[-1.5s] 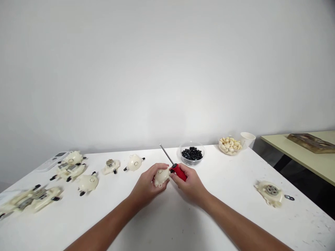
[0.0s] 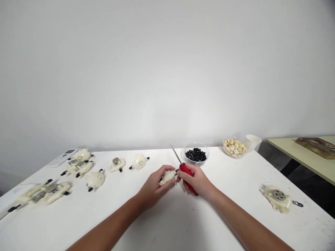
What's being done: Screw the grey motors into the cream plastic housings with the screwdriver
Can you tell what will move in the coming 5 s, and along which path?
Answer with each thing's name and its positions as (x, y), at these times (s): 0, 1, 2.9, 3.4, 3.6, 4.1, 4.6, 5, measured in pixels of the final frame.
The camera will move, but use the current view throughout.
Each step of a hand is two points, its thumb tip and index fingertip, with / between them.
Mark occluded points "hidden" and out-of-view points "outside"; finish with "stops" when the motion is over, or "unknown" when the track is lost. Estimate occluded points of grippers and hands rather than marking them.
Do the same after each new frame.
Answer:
red-handled screwdriver: (183, 167) (180, 176) (179, 177) (178, 174) (177, 171) (177, 171) stops
cream plastic housing with grey motor: (169, 177) (155, 167) (155, 167) (155, 167) (155, 167) (154, 166) stops
left hand: (174, 180)/(176, 172) (157, 160)/(161, 156) (157, 162)/(158, 158) (157, 162)/(157, 158) unknown
right hand: (178, 171)/(179, 177) (180, 173)/(180, 187) (180, 177)/(178, 184) (181, 177)/(184, 184) (181, 174)/(178, 179) (181, 175)/(176, 175) (180, 175)/(178, 170) (180, 173)/(180, 175)

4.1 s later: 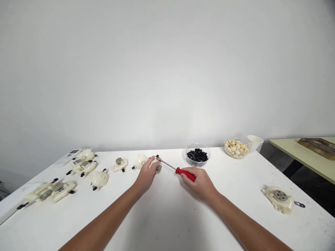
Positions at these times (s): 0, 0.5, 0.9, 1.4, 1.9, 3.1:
right hand: (183, 175)/(178, 175) (182, 175)/(180, 170) (182, 173)/(182, 175) (181, 172)/(182, 179) (182, 174)/(185, 182) (182, 174)/(186, 179)

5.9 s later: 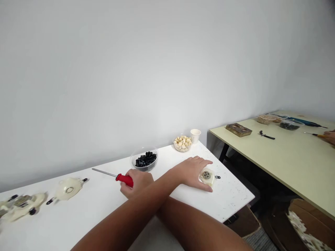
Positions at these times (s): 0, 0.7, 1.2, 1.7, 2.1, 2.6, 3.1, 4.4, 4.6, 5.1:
red-handled screwdriver: (119, 178) (117, 182) (102, 211) (82, 247) (81, 246) (81, 248) (81, 248) (159, 155) (157, 157) (162, 152)
cream plastic housing with grey motor: (206, 176) (203, 180) (143, 180) (136, 193) stops
left hand: (213, 194)/(215, 165) (207, 187)/(207, 174) (145, 180)/(144, 177) (136, 186)/(132, 183) (143, 161)/(143, 160) (139, 161)/(143, 161) (142, 158)/(145, 157) (122, 167)/(128, 168) (128, 170)/(130, 167) (128, 170)/(128, 167)
right hand: (123, 185)/(128, 180) (119, 190)/(123, 182) (107, 223)/(111, 213) outside/(96, 241) outside/(94, 242) outside/(95, 241) outside/(93, 242) (166, 147)/(167, 149) (162, 150)/(164, 152) (172, 143)/(171, 148)

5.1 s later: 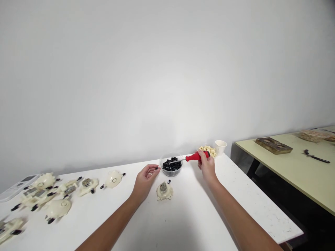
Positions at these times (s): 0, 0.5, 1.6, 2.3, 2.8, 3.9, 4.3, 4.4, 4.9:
red-handled screwdriver: (189, 158) (190, 158) (186, 164) (184, 166) (182, 164) stops
small black plastic piece: (157, 168) (158, 171) (158, 175) (160, 176) hidden hidden hidden hidden hidden
left hand: (159, 170)/(158, 167) (159, 172)/(160, 169) (160, 176)/(159, 175) (161, 179)/(164, 176) (156, 173)/(159, 170) (157, 172)/(158, 170) (157, 171)/(158, 170) (157, 171)/(158, 169) (154, 168)/(159, 166)
right hand: (200, 150)/(198, 156) (200, 150)/(197, 156) (195, 152)/(194, 161) (192, 154)/(194, 164) (192, 154)/(188, 161) (192, 155)/(187, 160) (189, 158)/(186, 159) (189, 158)/(187, 159) (191, 156)/(189, 159)

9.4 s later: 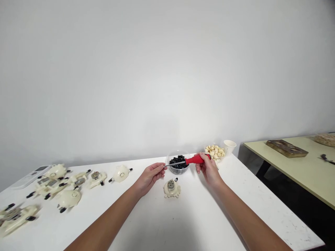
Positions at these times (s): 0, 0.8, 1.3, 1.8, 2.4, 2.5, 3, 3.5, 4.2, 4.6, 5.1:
small black plastic piece: hidden hidden hidden hidden hidden hidden hidden hidden (157, 176) (154, 190) (154, 190)
left hand: (163, 166)/(165, 166) (164, 168)/(166, 166) (165, 168)/(166, 165) (166, 170)/(167, 169) (166, 169)/(167, 169) (166, 169)/(167, 169) (166, 168)/(167, 169) (165, 168)/(166, 168) (163, 165)/(167, 165) (159, 161)/(162, 164) (152, 189)/(155, 183)

